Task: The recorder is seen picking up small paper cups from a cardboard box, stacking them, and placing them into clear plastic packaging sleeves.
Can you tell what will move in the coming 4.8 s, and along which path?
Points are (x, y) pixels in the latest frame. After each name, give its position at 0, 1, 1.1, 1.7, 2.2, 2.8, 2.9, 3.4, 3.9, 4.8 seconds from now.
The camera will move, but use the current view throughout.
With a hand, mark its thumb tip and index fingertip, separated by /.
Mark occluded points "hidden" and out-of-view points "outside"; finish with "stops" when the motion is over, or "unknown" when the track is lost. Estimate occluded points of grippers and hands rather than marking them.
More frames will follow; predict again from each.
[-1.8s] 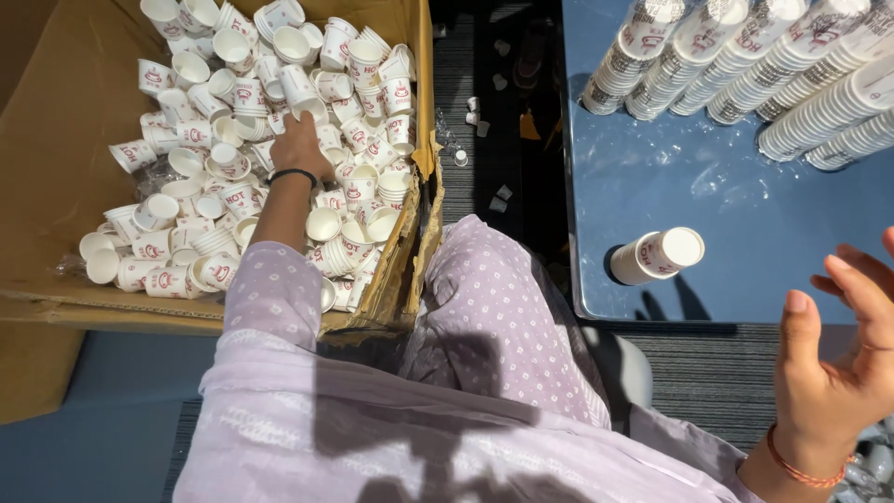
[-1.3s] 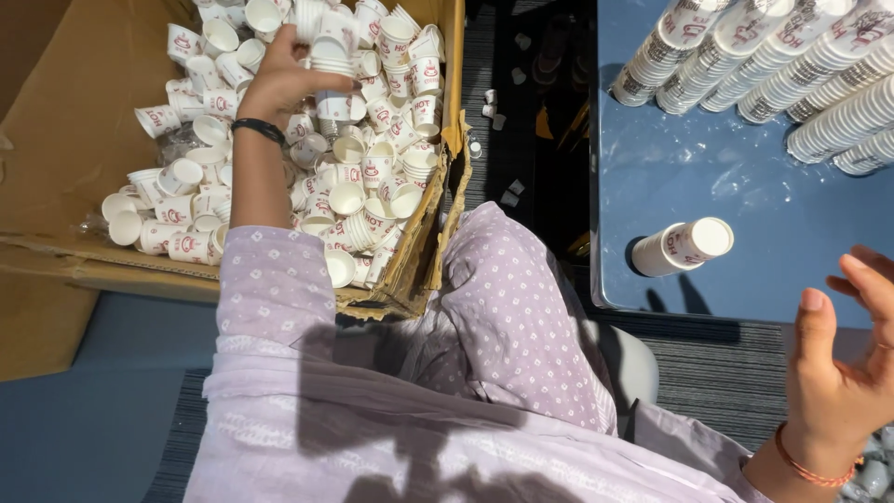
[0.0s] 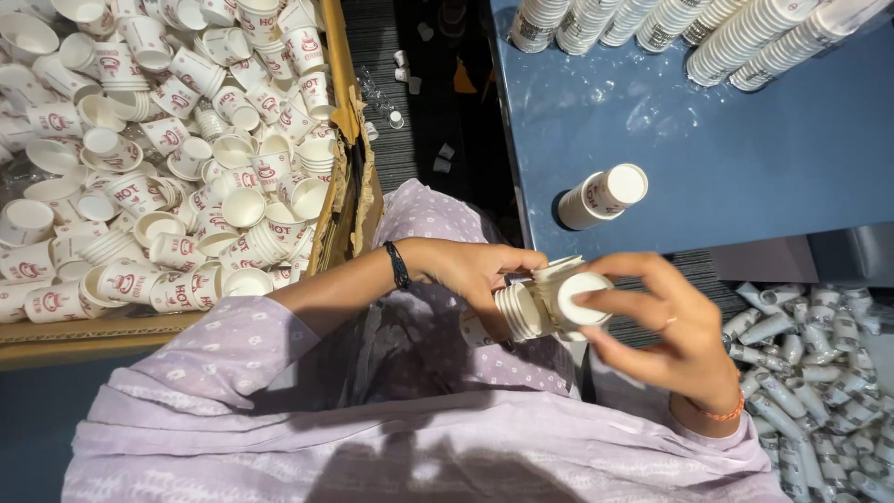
bunch of nested paper cups: (538, 303) (553, 238) (556, 240) (547, 200) (553, 198) (559, 205) (559, 208) (560, 211) (565, 232) (559, 221)
white paper cup with red print: hidden (575, 273) (578, 275) (743, 199) (689, 178) (651, 199) (652, 200) (651, 201) (655, 201) hidden
white paper cup with red print: hidden hidden hidden hidden hidden hidden hidden (583, 237) (586, 263) (679, 200)
white paper cup with red print: hidden (598, 222) (601, 224) (585, 171) (583, 168) (595, 177) (599, 180) (603, 183) (616, 212) (614, 205)
left hand: (504, 336)/(548, 298) (517, 277)/(560, 212) (519, 279)/(562, 212) (518, 239)/(546, 178) (537, 235)/(551, 181) (532, 242)/(554, 185) (531, 246)/(558, 189) (526, 249)/(563, 193) (521, 261)/(571, 217) (525, 246)/(559, 214)
right hand: (588, 324)/(591, 289) (598, 262)/(622, 248) (603, 259)/(621, 253) (729, 221)/(774, 162) (712, 201)/(754, 167) (647, 215)/(670, 193) (635, 224)/(666, 199) (663, 222)/(660, 206) (578, 291)/(634, 256) (645, 228)/(708, 174)

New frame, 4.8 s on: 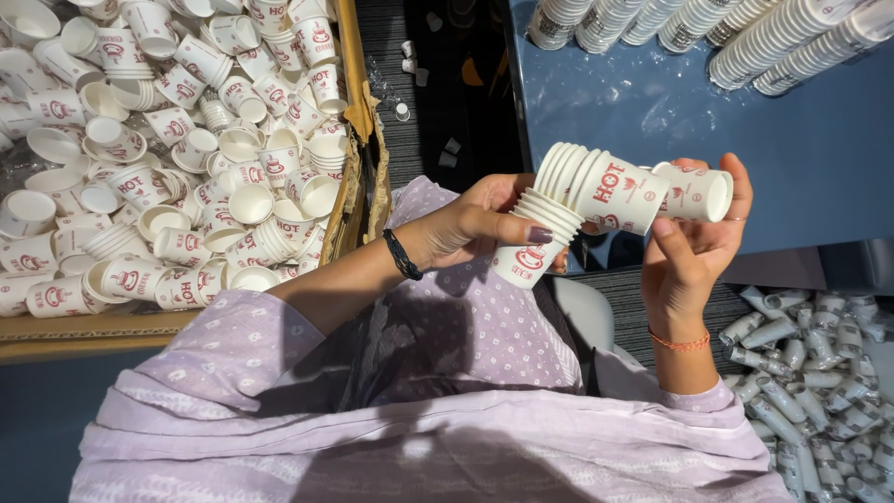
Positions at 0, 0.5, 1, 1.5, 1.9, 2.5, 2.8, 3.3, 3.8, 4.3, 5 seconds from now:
bunch of nested paper cups: (570, 212) (569, 215) (564, 237) (563, 208) (567, 239) (569, 234) (569, 250) (559, 256) (559, 268) (546, 230) (552, 252)
white paper cup with red print: (694, 193) (675, 184) (653, 186) hidden hidden hidden hidden hidden hidden hidden hidden
white paper cup with red print: (627, 197) (626, 201) (647, 239) (690, 192) (654, 188) hidden hidden hidden hidden hidden hidden
white paper cup with red print: hidden hidden (601, 214) (617, 189) (629, 235) (681, 188) (679, 195) (679, 195) (679, 195) (679, 195) hidden
white paper cup with red print: hidden hidden hidden hidden hidden (616, 220) (622, 244) (622, 252) (623, 268) (750, 218) (692, 198)
white paper cup with red print: hidden hidden hidden hidden hidden hidden hidden hidden hidden (613, 219) (621, 247)
left hand: (534, 238)/(569, 206) (536, 239)/(571, 203) (542, 262)/(583, 226) (533, 229)/(564, 194) (546, 258)/(579, 226) (553, 252)/(585, 222) (546, 259)/(591, 245) (545, 260)/(581, 254) (552, 261)/(567, 265) (546, 213)/(556, 225) (557, 239)/(569, 243)
right hand: (658, 222)/(726, 166) (635, 217)/(714, 166) (634, 269)/(711, 247) (674, 213)/(705, 200) (612, 274)/(681, 239) (685, 220)/(708, 199) (597, 285)/(655, 248) (612, 284)/(641, 269) (620, 306)/(664, 297) (732, 253)/(758, 249) (617, 307)/(695, 262)

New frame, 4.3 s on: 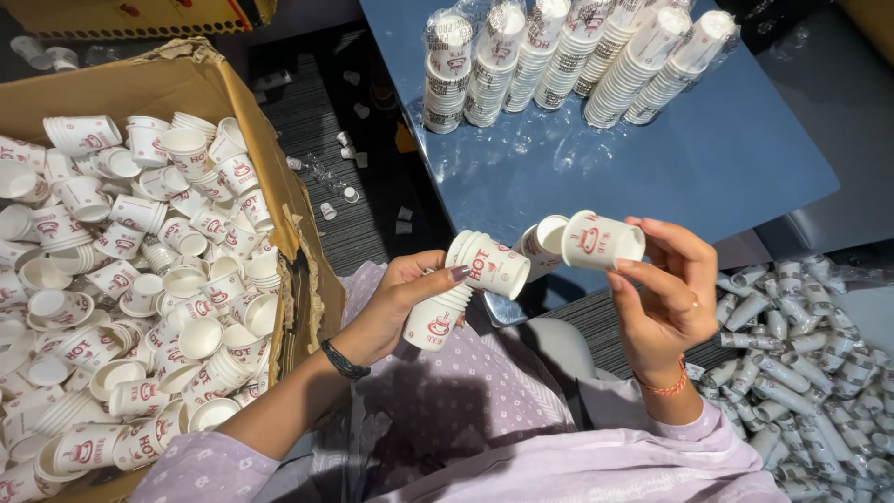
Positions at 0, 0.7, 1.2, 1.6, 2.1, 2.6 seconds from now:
bunch of nested paper cups: (461, 286) (470, 304) (459, 288) (465, 299) (472, 320) (449, 302)
white paper cup with red print: (602, 242) (555, 236) (555, 236) hidden hidden hidden
white paper cup with red print: (500, 268) (510, 290) (576, 269) (560, 234) (552, 229) (552, 229)
white paper cup with red print: hidden hidden (494, 268) (506, 279) (516, 301) (584, 254)
left hand: (455, 273)/(470, 279) (469, 293)/(485, 292) (460, 281)/(476, 284) (465, 289)/(480, 288) (474, 305)/(490, 303) (471, 282)/(467, 301)
right hand: (605, 270)/(620, 263) (529, 341)/(565, 290) (580, 293)/(608, 281) (583, 249)/(579, 235) (526, 350)/(560, 312) (574, 275)/(615, 255)

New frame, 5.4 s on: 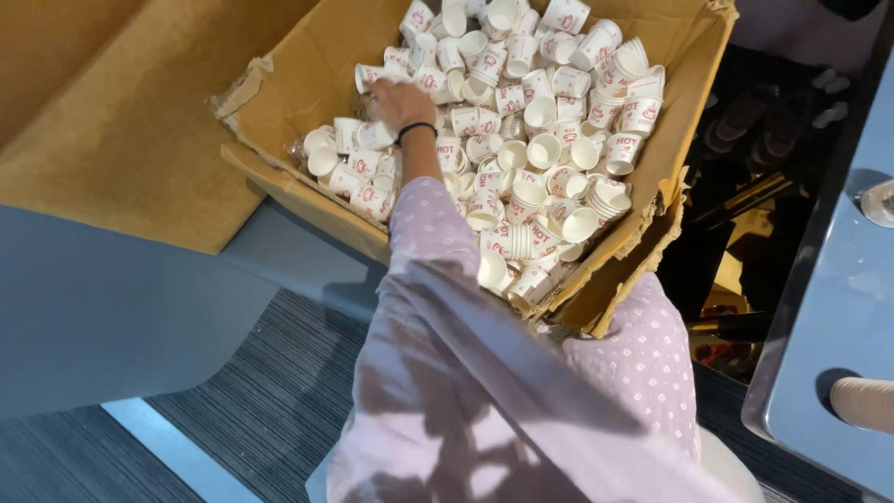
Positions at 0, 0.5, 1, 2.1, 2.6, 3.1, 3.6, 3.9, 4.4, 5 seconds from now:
tall stack of paper cups: (866, 404) (866, 404) (866, 404) (866, 404) (866, 404) (866, 404) (866, 404) (866, 404) outside outside
left hand: (422, 95)/(398, 93) (395, 23)/(396, 21) outside outside outside outside outside (890, 372)/outside outside outside

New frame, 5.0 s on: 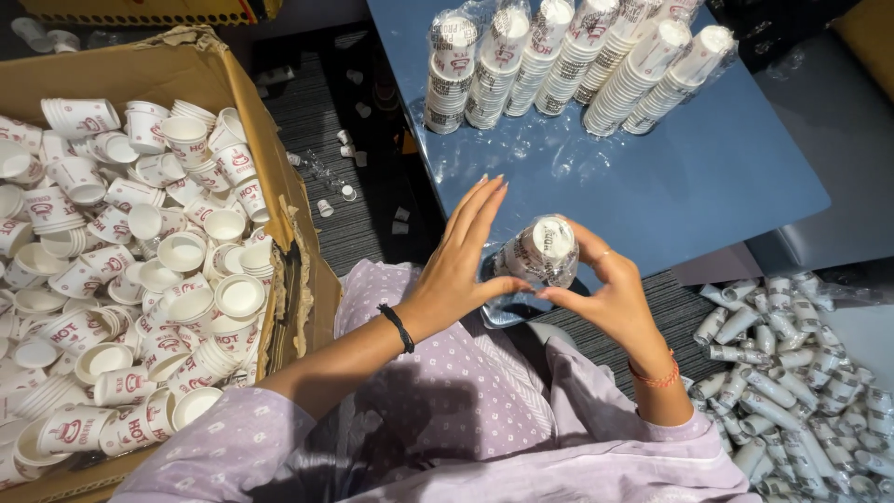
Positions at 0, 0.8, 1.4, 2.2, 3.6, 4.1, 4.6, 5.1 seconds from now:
tall stack of paper cups: (536, 253) (531, 212) (507, 216) (509, 216) (548, 237) (610, 118) (600, 95) (579, 113)
clear printed plastic sleeve: (536, 253) (531, 212) (508, 216) (510, 216) (549, 237) (610, 118) (600, 95) (579, 113)
left hand: (528, 282)/(509, 185) (514, 282)/(508, 204) (514, 284)/(476, 202) (498, 264)/(503, 227) (487, 269)/(507, 234) (458, 218)/(451, 157) (304, 105)/(266, 60) (298, 111)/(241, 56)
right hand: (538, 292)/(555, 230) (533, 270)/(550, 245) (541, 266)/(542, 245) (512, 281)/(515, 265) (520, 288)/(521, 249) (558, 162)/(604, 140) (559, 142)/(611, 117) (578, 161)/(585, 164)

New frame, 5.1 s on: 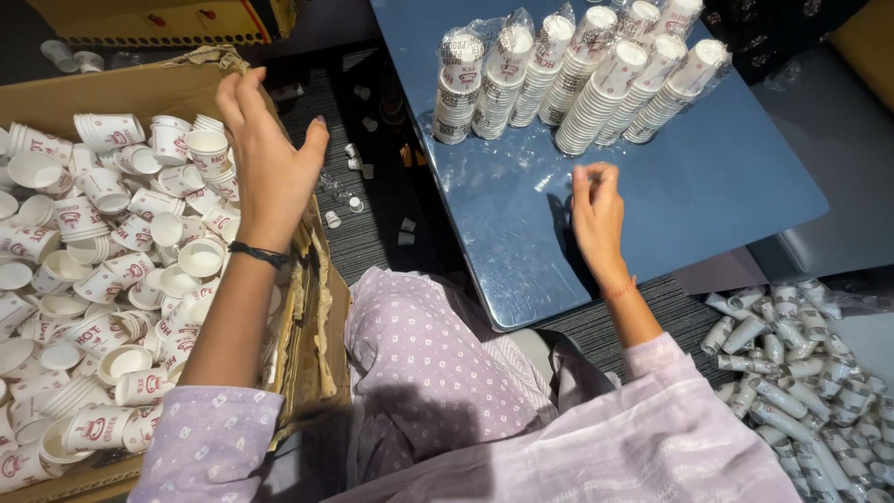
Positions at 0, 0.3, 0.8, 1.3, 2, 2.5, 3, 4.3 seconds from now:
left hand: (312, 125)/(261, 75) (236, 164)/(147, 138) (115, 267)/(30, 261) (163, 342)/(83, 295) (144, 338)/(93, 285) (149, 304)/(138, 246) (185, 259)/(187, 235) (181, 236)/(177, 234)
right hand: (577, 170)/(585, 173) (549, 236)/(551, 247) (546, 255)/(549, 263) (543, 261)/(552, 268) (552, 262)/(560, 267) (559, 264)/(564, 267) (558, 260)/(563, 264) (548, 253)/(558, 263)

